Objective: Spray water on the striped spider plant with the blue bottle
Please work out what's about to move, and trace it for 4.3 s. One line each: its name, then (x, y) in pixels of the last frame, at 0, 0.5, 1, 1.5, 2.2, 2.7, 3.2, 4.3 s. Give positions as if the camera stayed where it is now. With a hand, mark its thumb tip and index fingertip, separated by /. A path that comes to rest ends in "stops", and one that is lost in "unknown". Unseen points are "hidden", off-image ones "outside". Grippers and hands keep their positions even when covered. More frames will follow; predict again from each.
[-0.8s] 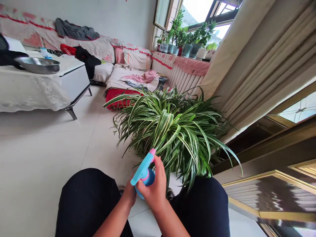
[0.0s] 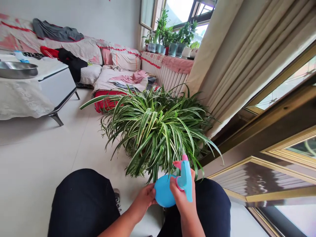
blue spray bottle with pink nozzle: (171, 188) (184, 192) (195, 197) (199, 200) (189, 191) (184, 195) (178, 201) (166, 204)
left hand: (156, 189)/(165, 186) (168, 192)/(174, 187) (176, 202)/(181, 195) (179, 211)/(185, 200) (172, 198)/(178, 187) (158, 177)/(163, 169) (174, 164)/(170, 164) (156, 164)/(156, 163)
right hand: (172, 177)/(175, 164) (186, 183)/(190, 164) (199, 181)/(197, 172) unknown

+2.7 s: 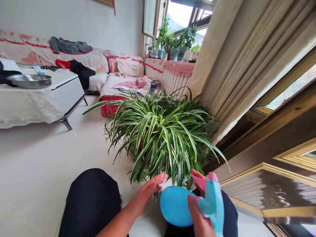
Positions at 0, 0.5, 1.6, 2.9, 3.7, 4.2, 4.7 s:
blue spray bottle with pink nozzle: (184, 204) (176, 210) (164, 213) (164, 202) (164, 201) (174, 203) (181, 200)
left hand: (157, 183)/(164, 175) (173, 170)/(170, 170) (156, 169)/(156, 168) (153, 170)/(152, 173) unknown

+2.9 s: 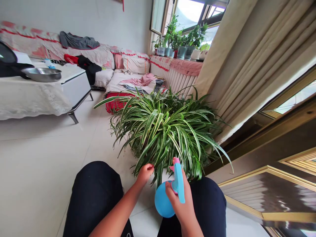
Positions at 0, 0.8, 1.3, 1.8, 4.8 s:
blue spray bottle with pink nozzle: (168, 195) (168, 195) (178, 197) (185, 195) (165, 197)
right hand: (169, 183)/(174, 161) (171, 180)/(174, 163) (185, 177)/(190, 163) (192, 177)/(191, 170) (171, 184)/(171, 170)

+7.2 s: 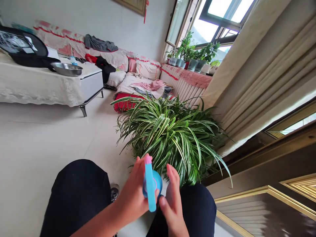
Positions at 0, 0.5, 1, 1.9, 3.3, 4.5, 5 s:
blue spray bottle with pink nozzle: (153, 184) (151, 183) (152, 180) (132, 175) (179, 194) (189, 203) (189, 201)
left hand: (154, 185)/(151, 158) (153, 174)/(150, 145) (157, 161)/(158, 157) (135, 155)/(135, 149) (181, 216)/(188, 181) (178, 189)/(182, 196) (178, 189)/(181, 195)
right hand: (160, 193)/(166, 168) (162, 175)/(146, 169) (159, 169)/(146, 167) (151, 173)/(140, 168) (167, 195)/(179, 172) unknown

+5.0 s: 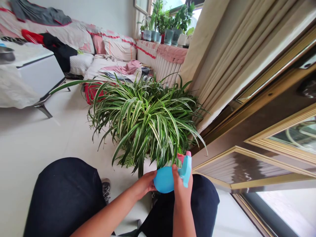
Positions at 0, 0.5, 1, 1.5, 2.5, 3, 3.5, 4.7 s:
blue spray bottle with pink nozzle: (169, 178) (171, 182) (167, 182) (165, 185) (175, 184) (184, 190) (186, 192) (180, 192)
left hand: (159, 170)/(163, 174) (160, 173)/(163, 179) (158, 173)/(162, 180) (158, 175)/(162, 183) (153, 174)/(151, 173) (176, 171)/(175, 170) (181, 151)/(185, 152) (174, 142)/(182, 144)
right hand: (175, 163)/(186, 152) (179, 164)/(189, 155) (173, 162)/(178, 155) (171, 162)/(173, 158) (185, 167)/(189, 158) (196, 175)/(203, 166) (197, 175)/(201, 165) (186, 174)/(187, 163)

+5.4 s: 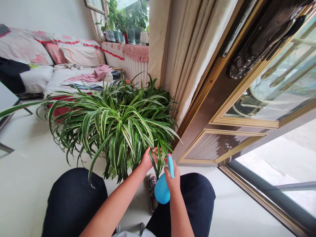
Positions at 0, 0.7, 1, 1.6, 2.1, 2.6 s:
blue spray bottle with pink nozzle: (164, 186) (171, 200) (164, 198) (156, 183) (155, 182) (156, 185)
left hand: (151, 147)/(159, 146) (155, 144)/(164, 145) (151, 123)/(160, 122) (147, 119)/(153, 116) (145, 120)/(152, 117) (145, 121)/(152, 118)
right hand: (166, 168)/(165, 158) (181, 194)/(185, 181) (174, 183)/(177, 173) (158, 164)/(156, 162) (157, 159)/(156, 159) (156, 167)/(153, 163)

